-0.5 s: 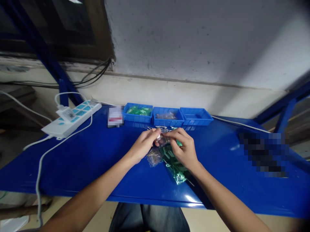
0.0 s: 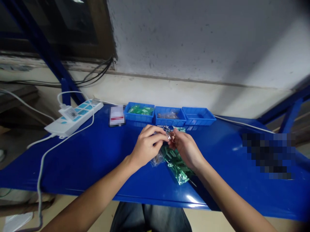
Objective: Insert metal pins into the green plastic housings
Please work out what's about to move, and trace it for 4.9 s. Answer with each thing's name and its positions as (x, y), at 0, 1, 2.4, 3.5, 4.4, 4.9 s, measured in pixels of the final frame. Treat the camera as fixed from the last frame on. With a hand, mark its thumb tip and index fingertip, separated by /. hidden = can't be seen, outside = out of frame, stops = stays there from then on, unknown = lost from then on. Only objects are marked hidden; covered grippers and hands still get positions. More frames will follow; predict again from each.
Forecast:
thin metal pin: (170, 137) (168, 136) (161, 132) hidden hidden hidden
left hand: (161, 137)/(169, 140) (167, 140)/(167, 140) (156, 131)/(156, 134) (150, 130)/(150, 132) (154, 132)/(153, 137) (157, 131)/(155, 136)
right hand: (174, 130)/(170, 140) (170, 132)/(168, 137) (165, 133)/(164, 135) (167, 131)/(166, 129) (162, 138)/(162, 134) (163, 137)/(162, 138)

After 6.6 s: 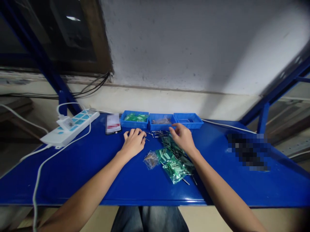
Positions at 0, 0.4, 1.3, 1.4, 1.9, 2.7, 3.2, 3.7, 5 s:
left hand: (144, 139)/(147, 137) (152, 138)/(153, 139) (152, 138)/(152, 144) (152, 138)/(151, 144) (150, 138)/(147, 145) (150, 134)/(149, 141) (152, 136)/(152, 140) (152, 137)/(152, 142) (151, 135)/(149, 143)
right hand: (171, 128)/(172, 127) (159, 140)/(158, 138) (157, 140)/(156, 142) (157, 140)/(156, 142) (155, 142)/(153, 141) (158, 139)/(156, 138) stops

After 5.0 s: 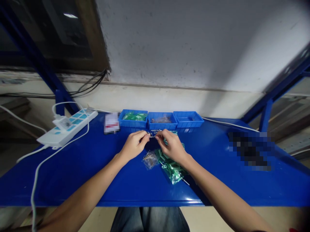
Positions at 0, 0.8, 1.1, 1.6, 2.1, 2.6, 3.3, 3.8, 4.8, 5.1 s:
thin metal pin: (153, 137) (184, 119) hidden hidden hidden hidden hidden hidden hidden hidden
left hand: (149, 135)/(147, 142) (145, 136)/(149, 130) (144, 137)/(147, 138) (146, 137)/(148, 137) (151, 138)/(151, 138) (152, 137)/(155, 137) (153, 137)/(155, 135) (151, 136)/(153, 136) (152, 136)/(152, 137) (151, 135)/(151, 139)
right hand: (158, 138)/(156, 138) (183, 120)/(184, 117) (171, 126)/(174, 117) (172, 128)/(174, 119) (160, 136)/(159, 132) (157, 139)/(156, 139) (157, 137)/(156, 139) (157, 139)/(155, 140) (159, 135)/(159, 138) (156, 138)/(156, 137)

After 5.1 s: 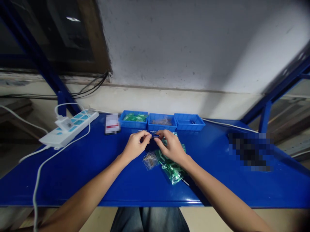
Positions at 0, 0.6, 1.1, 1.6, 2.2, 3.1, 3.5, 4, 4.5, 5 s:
thin metal pin: (155, 137) (154, 137) (154, 135) (154, 135) (155, 135) (195, 113) hidden hidden hidden hidden
thin metal pin: hidden hidden hidden hidden hidden (142, 131) (147, 134) (155, 137) (154, 138) (154, 140)
left hand: (151, 136)/(151, 140) (150, 135)/(150, 140) (150, 135)/(150, 137) (150, 135)/(150, 136) (150, 136)/(150, 137) (140, 133)/(140, 131) (142, 134)/(143, 136) (151, 138)/(152, 137) (150, 136)/(151, 142) (151, 139)/(153, 142)
right hand: (156, 139)/(156, 138) (156, 139)/(155, 136) (158, 137)/(157, 137) (159, 137)/(157, 138) (159, 136)/(158, 138) (197, 116)/(200, 116) (161, 136)/(160, 131) (160, 138)/(158, 139) (159, 139)/(157, 139) (157, 141)/(157, 141)

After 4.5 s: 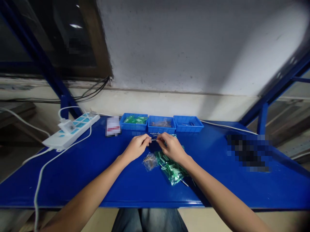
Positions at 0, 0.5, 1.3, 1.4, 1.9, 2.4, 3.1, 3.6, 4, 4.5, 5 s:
left hand: (150, 138)/(151, 143) (151, 140)/(153, 143) (151, 140)/(151, 140) (151, 139)/(151, 141) (151, 140)/(151, 143) (151, 139)/(152, 139) (151, 139)/(151, 141) (151, 139)/(151, 140) (151, 140)/(152, 139) (151, 139)/(152, 138) (152, 140)/(152, 136)

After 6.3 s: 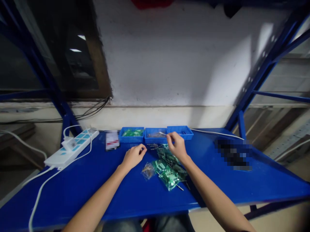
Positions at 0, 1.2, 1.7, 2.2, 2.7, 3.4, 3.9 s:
left hand: (145, 148)/(146, 149) (150, 148)/(151, 150) (153, 148)/(155, 148) (152, 148)/(154, 151) stops
right hand: (167, 136)/(166, 138) (158, 148)/(157, 148) (158, 147)/(158, 150) (158, 149)/(157, 151) (157, 151)/(157, 151) (158, 149)/(156, 150) (158, 148)/(157, 149)

